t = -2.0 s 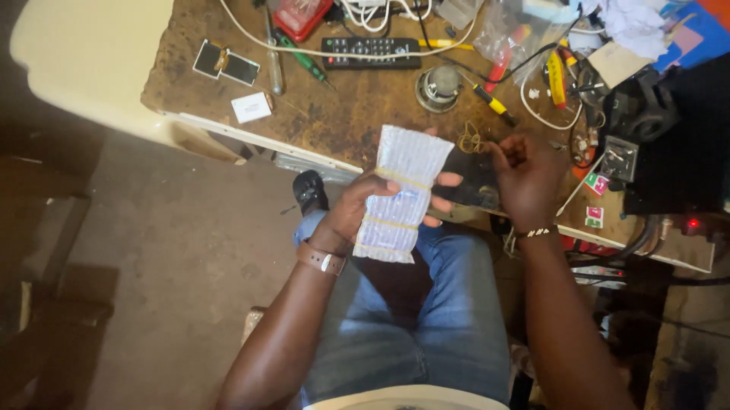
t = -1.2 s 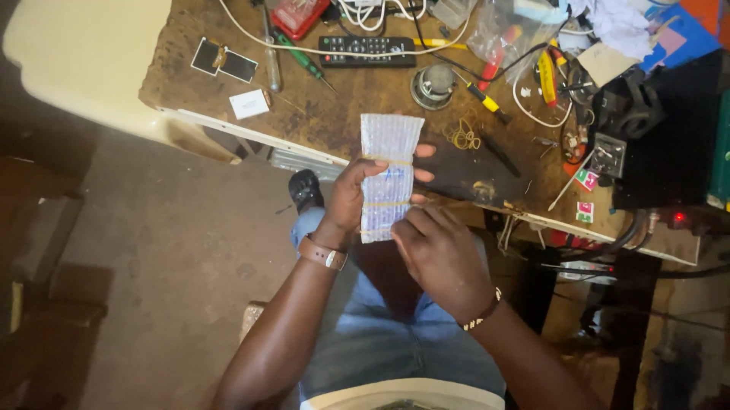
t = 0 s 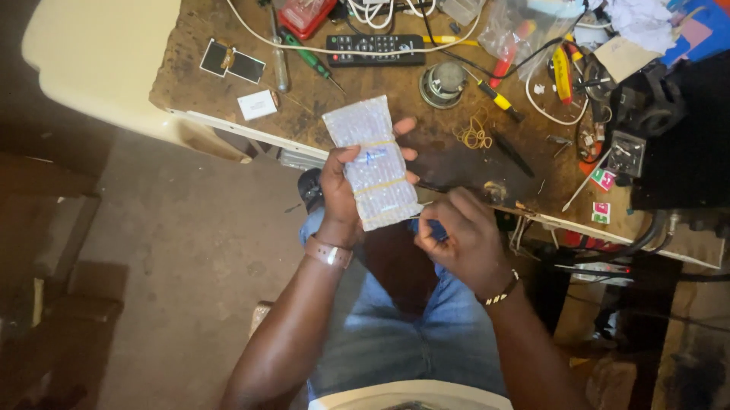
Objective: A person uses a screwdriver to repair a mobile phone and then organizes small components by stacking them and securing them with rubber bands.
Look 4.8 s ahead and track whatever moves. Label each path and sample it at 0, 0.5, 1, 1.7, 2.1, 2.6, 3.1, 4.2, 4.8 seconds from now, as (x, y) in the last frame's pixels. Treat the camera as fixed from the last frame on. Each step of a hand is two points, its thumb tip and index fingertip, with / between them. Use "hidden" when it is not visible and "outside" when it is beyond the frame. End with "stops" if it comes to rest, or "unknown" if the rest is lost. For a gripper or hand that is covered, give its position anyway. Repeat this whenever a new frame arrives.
bubble-wrap packet: (373, 164) (378, 166) (368, 163) (352, 157) (360, 160) (338, 148) (376, 167) (406, 188) (406, 187)
yellow rubber band: (401, 215) (402, 215) (388, 230) (399, 223) (418, 215) (451, 254) (477, 136) hidden hidden
yellow rubber band: (372, 145) (379, 147) (365, 143) (348, 142) (357, 140) (331, 130) (374, 150) (403, 170) (419, 177)
yellow rubber band: (380, 187) (383, 189) (376, 182) (372, 179) (369, 178) (351, 168) (383, 193) (400, 215) (400, 216)
left hand: (354, 151)/(400, 123) (355, 149)/(407, 130) (343, 153)/(391, 122) (340, 150)/(339, 110) (334, 143)/(380, 117) (319, 141)/(360, 104) (362, 157)/(385, 96) (382, 151)/(417, 129) (412, 159)/(428, 124)
right hand: (420, 218)/(424, 226) (431, 211)/(428, 219) (403, 235)/(405, 243) (392, 255)/(386, 243) (429, 231)/(417, 228) (467, 248)/(449, 250) (478, 141)/(484, 134) (415, 176)/(423, 177) (427, 192)/(435, 194)

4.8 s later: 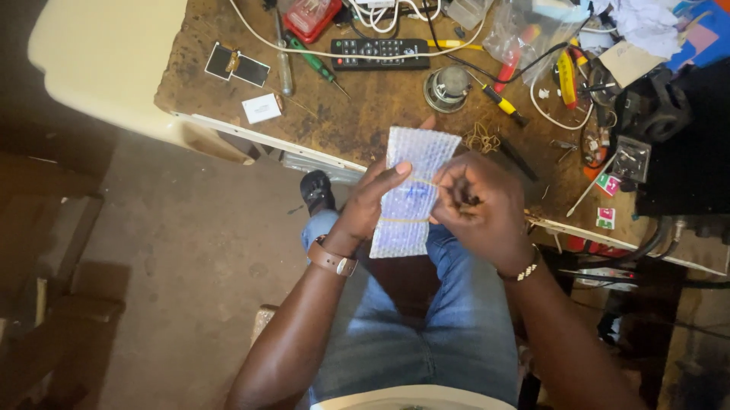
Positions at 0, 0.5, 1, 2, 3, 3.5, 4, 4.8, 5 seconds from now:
bubble-wrap packet: (409, 191) (431, 212) (420, 244) (413, 219) (401, 187) (399, 182) (399, 185) (397, 180) (388, 176)
yellow rubber band: (423, 181) (475, 172) (471, 184) (506, 179) (511, 134) hidden hidden hidden hidden
yellow rubber band: (404, 220) (418, 238) (397, 263) (392, 243) (397, 214) (393, 210) (393, 212) (404, 205) (398, 201)
left hand: (416, 163)/(432, 128) (445, 183)/(468, 161) (436, 250)/(464, 240) (406, 213)/(468, 180) (393, 169)/(424, 121) (387, 151)/(416, 120) (383, 149)/(421, 131) (374, 144)/(420, 128) (360, 143)/(418, 140)
right hand: (431, 196)/(439, 198) (521, 123)/(501, 132) (450, 130)/(469, 135) (547, 172)/(543, 175) (524, 128)/(528, 126) (415, 218)/(413, 213) (405, 212)/(412, 217) (433, 202)/(430, 203) (435, 208)/(432, 214)

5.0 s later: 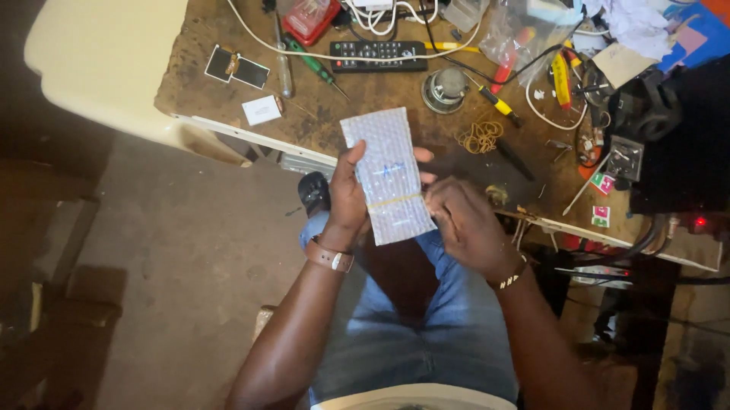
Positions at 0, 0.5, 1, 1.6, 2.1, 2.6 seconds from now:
bubble-wrap packet: (388, 175) (363, 162) (359, 160) (369, 168) (351, 159) (355, 162)
yellow rubber band: (398, 199) (383, 183) (380, 200) (392, 196) (413, 242) (544, 234)
left hand: (360, 142)/(417, 140) (332, 143)/(378, 128) (324, 146)/(328, 110) (328, 141)/(373, 124) (315, 147)/(327, 115) (321, 141)/(344, 105)
right hand: (434, 206)/(432, 212) (418, 240)/(418, 251) (411, 269)/(414, 269) (443, 251)/(428, 241) (427, 293)/(443, 304) (555, 200)/(548, 192)

